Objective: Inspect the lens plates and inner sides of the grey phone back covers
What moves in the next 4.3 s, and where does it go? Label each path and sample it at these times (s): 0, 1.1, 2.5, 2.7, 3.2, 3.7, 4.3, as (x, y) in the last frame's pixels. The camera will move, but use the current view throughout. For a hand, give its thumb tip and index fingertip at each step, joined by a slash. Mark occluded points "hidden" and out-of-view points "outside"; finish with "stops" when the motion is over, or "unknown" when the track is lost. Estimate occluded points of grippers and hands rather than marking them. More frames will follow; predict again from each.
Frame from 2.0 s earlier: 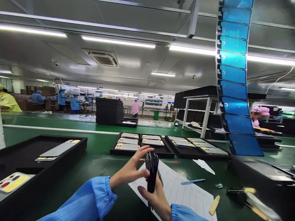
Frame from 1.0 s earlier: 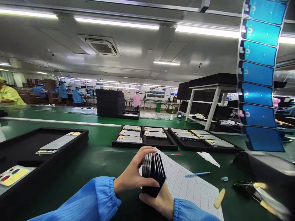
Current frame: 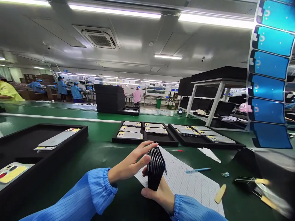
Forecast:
left hand: (150, 157)/(157, 145) (153, 161)/(159, 146) (154, 165)/(159, 147) (153, 165)/(159, 149) (147, 163)/(155, 161) (151, 167)/(155, 164) (159, 180)/(157, 162)
right hand: (142, 191)/(143, 173) (142, 194)/(143, 170) (140, 196)/(142, 165) (140, 196)/(143, 161) (140, 196)/(142, 163) (139, 196)/(140, 168) (139, 196)/(138, 168)

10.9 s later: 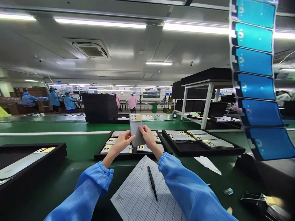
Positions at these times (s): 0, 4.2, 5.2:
stack of grey phone back covers: (136, 130) hidden (102, 187)
right hand: (139, 126)/(138, 125) (163, 119)/(163, 118) (92, 193)/(96, 169)

